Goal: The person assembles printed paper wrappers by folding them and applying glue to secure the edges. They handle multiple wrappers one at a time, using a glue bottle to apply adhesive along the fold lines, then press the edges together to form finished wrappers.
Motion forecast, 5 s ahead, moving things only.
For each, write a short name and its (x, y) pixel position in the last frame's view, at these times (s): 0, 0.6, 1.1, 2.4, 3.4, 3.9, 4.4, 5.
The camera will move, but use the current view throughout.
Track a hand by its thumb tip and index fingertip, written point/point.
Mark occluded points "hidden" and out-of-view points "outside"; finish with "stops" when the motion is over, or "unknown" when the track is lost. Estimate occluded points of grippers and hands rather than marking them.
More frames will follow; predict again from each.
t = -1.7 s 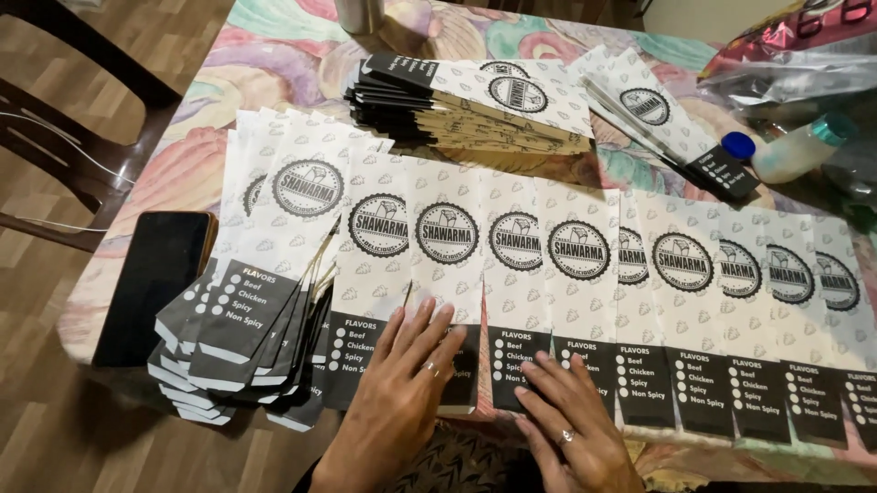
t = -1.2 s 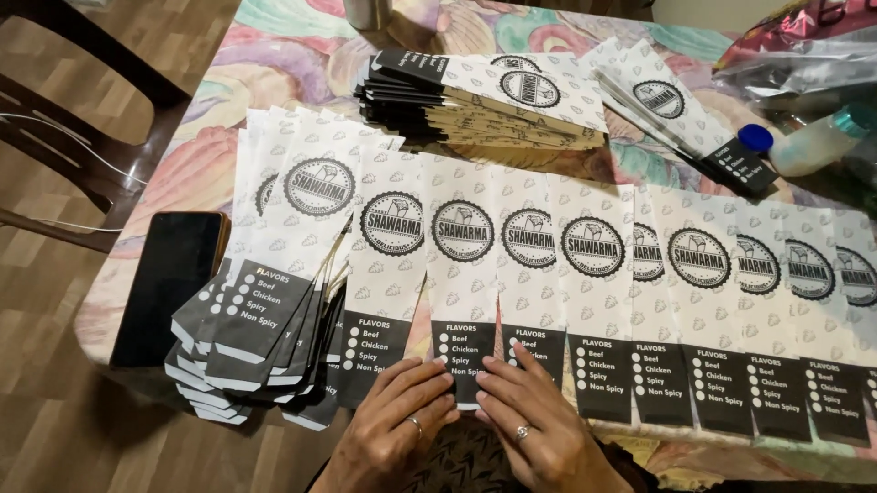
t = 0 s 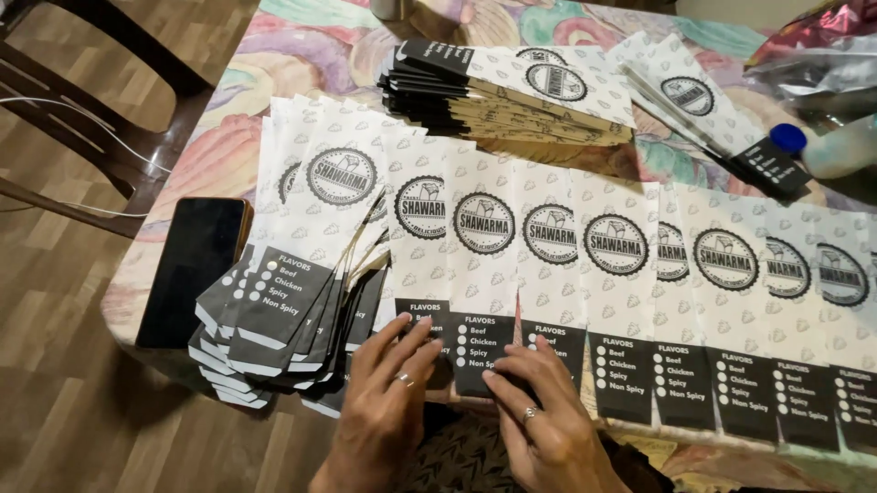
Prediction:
printed shawarma paper wrapper: (419, 267) (412, 262) (422, 261) (430, 259) (428, 253) (480, 237) hidden hidden
printed shawarma paper wrapper: (482, 274) (475, 272) (484, 274) (491, 274) (500, 251) (500, 251) (500, 251) hidden
left hand: (429, 369)/(435, 346) (406, 384)/(397, 365) (420, 319)/(384, 273) (414, 354)/(413, 327) (401, 380)/(397, 358) unknown
right hand: (494, 401)/(487, 374) (418, 395)/(424, 380) (474, 397)/(480, 375) (453, 399)/(456, 371) (428, 382)/(425, 377) (513, 365)/(500, 352) outside outside

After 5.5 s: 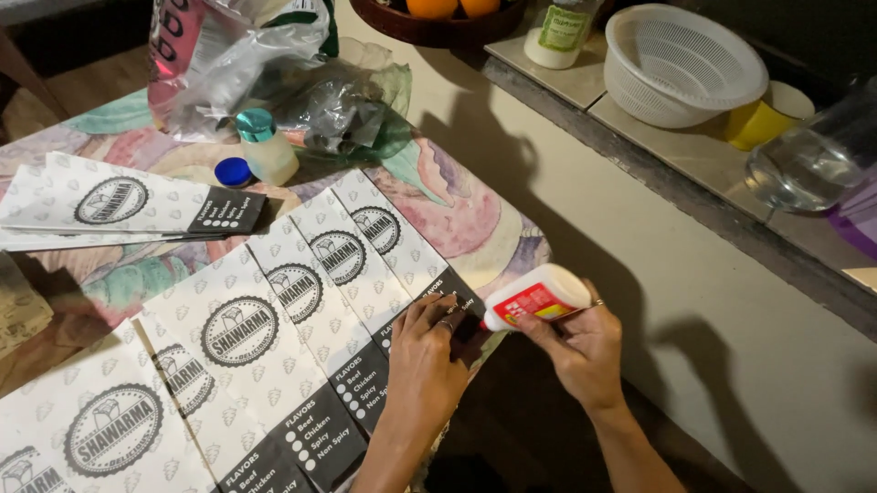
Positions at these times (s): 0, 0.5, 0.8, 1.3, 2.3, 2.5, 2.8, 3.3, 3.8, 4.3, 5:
white glue bottle with red label: (537, 299) (537, 305) (539, 305) (572, 298) (533, 310) (564, 291) (554, 311) (516, 331) (468, 364) (468, 363) (444, 380)
left hand: (451, 354)/(463, 311) (469, 349)/(460, 314) (470, 351)/(461, 317) (454, 353)/(455, 323) (423, 355)/(453, 342) (438, 349)/(435, 367) (420, 361)/(419, 350) (400, 379)/(407, 368) (378, 386)/(410, 356) (381, 389)/(411, 361) (385, 420)/(384, 390)
right hand: (522, 316)/(536, 288) (523, 323)/(534, 300) (523, 325)/(536, 301) (560, 314)/(576, 305) (523, 326)/(540, 299) (556, 303)/(569, 297) (551, 323)/(558, 317) (516, 345)/(526, 324) (471, 373)/(481, 348) (474, 370)/(489, 343) (465, 384)/(471, 356)

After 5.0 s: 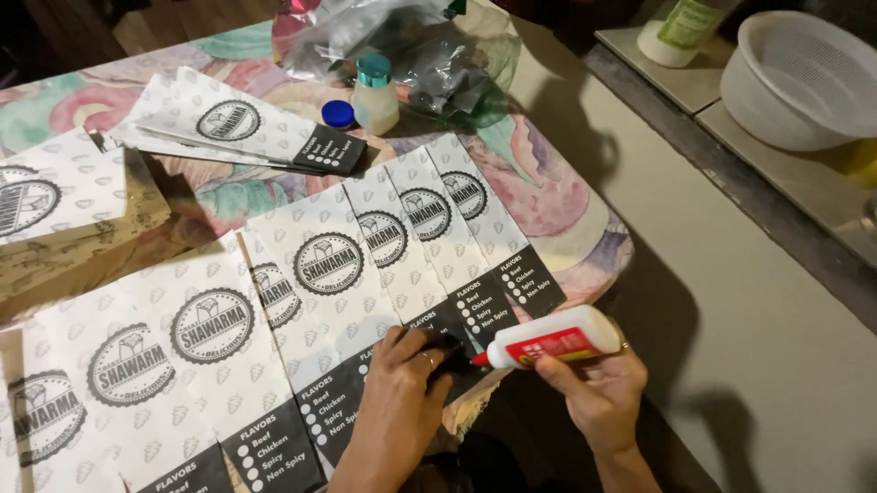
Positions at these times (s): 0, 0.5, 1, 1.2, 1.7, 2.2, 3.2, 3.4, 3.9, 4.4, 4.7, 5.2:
white glue bottle with red label: (554, 340) (528, 354) (517, 360) (536, 349) (516, 364) (471, 388) (531, 362) (481, 387) (404, 428) (419, 416) (450, 395) (381, 439)
left hand: (447, 377)/(451, 348) (453, 391)/(453, 348) (428, 378)/(454, 345) (418, 375)/(451, 350) (408, 411)/(399, 388) (401, 424)/(397, 386) (356, 415)/(372, 396) (359, 446)/(351, 424) (353, 458)/(348, 422) (319, 445)/(345, 430) (313, 454)/(345, 429) outside/(291, 466)
right hand: (542, 357)/(552, 331) (512, 375)/(531, 340) (505, 379)/(522, 350) (523, 367)/(538, 337) (505, 386)/(525, 341) (460, 411)/(482, 368) (517, 383)/(530, 347) (470, 414)/(492, 360) (390, 456)/(408, 411) (405, 446)/(427, 398) (442, 422)/(466, 377) (370, 468)/(387, 423)

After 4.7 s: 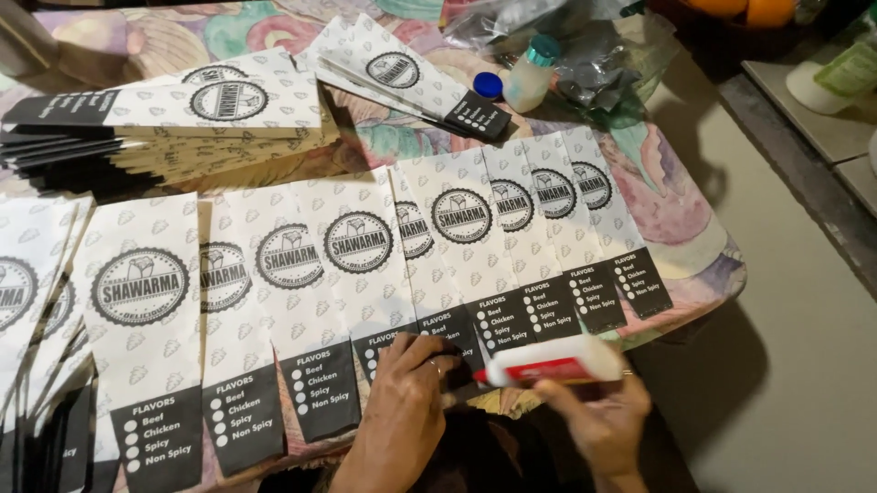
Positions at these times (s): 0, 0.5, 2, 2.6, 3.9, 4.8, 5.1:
white glue bottle with red label: (552, 363) (494, 380) (517, 375) (369, 410) (434, 392) (363, 407) (299, 436)
left hand: (425, 378)/(459, 364) (406, 416)/(402, 383) (346, 417)/(364, 389) (323, 452)/(320, 414) (248, 440)/(250, 433) (245, 464)/(242, 436) (238, 469)/(240, 432)
right hand: (541, 384)/(571, 350) (480, 402)/(503, 367) (506, 397)/(526, 369) (356, 444)/(375, 391) (421, 416)/(450, 381) (348, 443)/(372, 384) (282, 479)/(300, 414)

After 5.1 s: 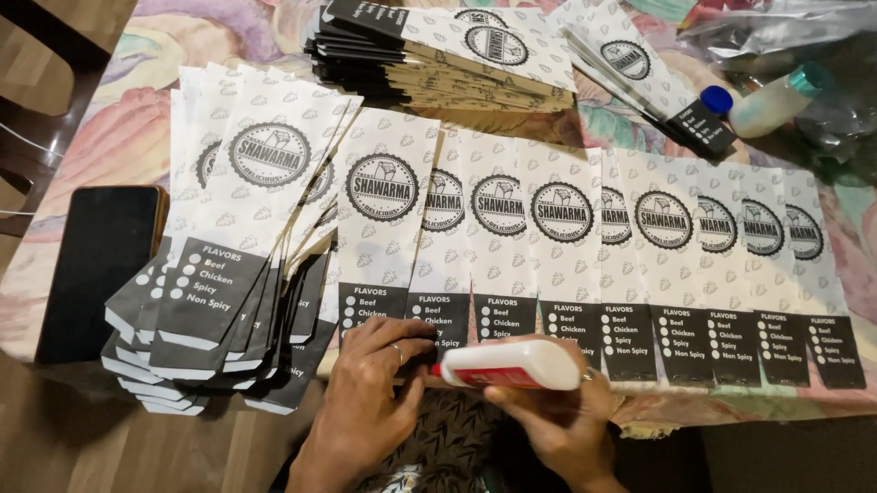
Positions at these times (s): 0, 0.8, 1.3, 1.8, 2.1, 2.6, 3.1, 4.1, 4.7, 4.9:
white glue bottle with red label: (508, 366) (475, 354) (423, 343) (446, 353) (430, 348) (763, 343) outside outside stops
left hand: (421, 375)/(432, 344) (354, 359)/(355, 342) (350, 375)/(349, 339) (351, 360)/(351, 339) (326, 362)/(348, 338) (375, 334)/(389, 314) (868, 397)/(840, 387) (858, 385)/(855, 382) (833, 377)/(846, 366) (811, 380)/(843, 367)
right hand: (487, 397)/(512, 348) (459, 383)/(488, 338) (409, 374)/(437, 326) (427, 384)/(456, 334) (416, 380)/(446, 332) (795, 357)/(816, 324) outside outside outside outside

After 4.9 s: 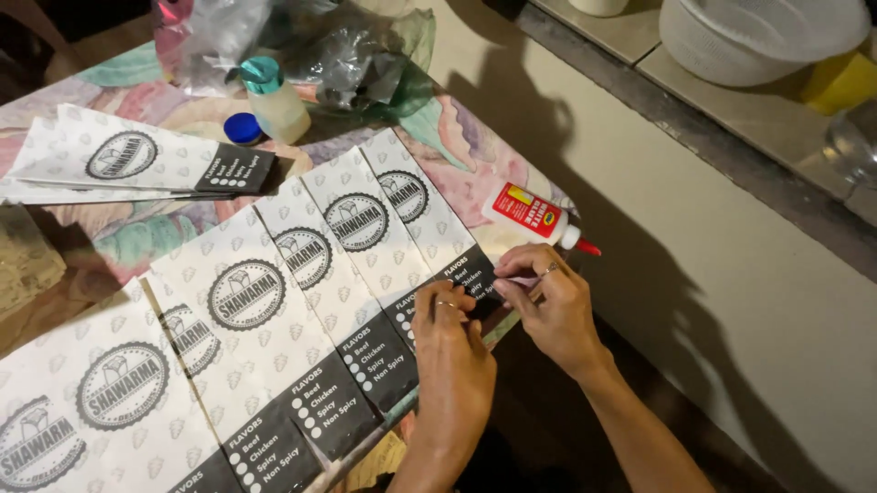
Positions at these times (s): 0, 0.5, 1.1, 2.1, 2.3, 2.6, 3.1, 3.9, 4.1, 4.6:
printed shawarma paper wrapper: (384, 252) (384, 252) (379, 262) (382, 261) (382, 262) (382, 264) (383, 263) (373, 272) stops
left hand: (466, 333)/(473, 306) (463, 339)/(470, 298) (431, 371)/(431, 349) (437, 379)/(432, 366) (432, 378)/(428, 390) (430, 358)/(427, 360) (420, 366)/(421, 352) (419, 395)/(433, 357) (388, 414)/(384, 395) (394, 419)/(382, 411)
right hand: (498, 280)/(506, 275) (494, 290)/(499, 275) (472, 349)/(449, 334) (471, 349)/(461, 340) (469, 347)/(460, 340) (452, 338)/(462, 344) (455, 324)/(461, 328) (453, 327)/(443, 322) (435, 373)/(418, 352) (426, 394)/(413, 385)

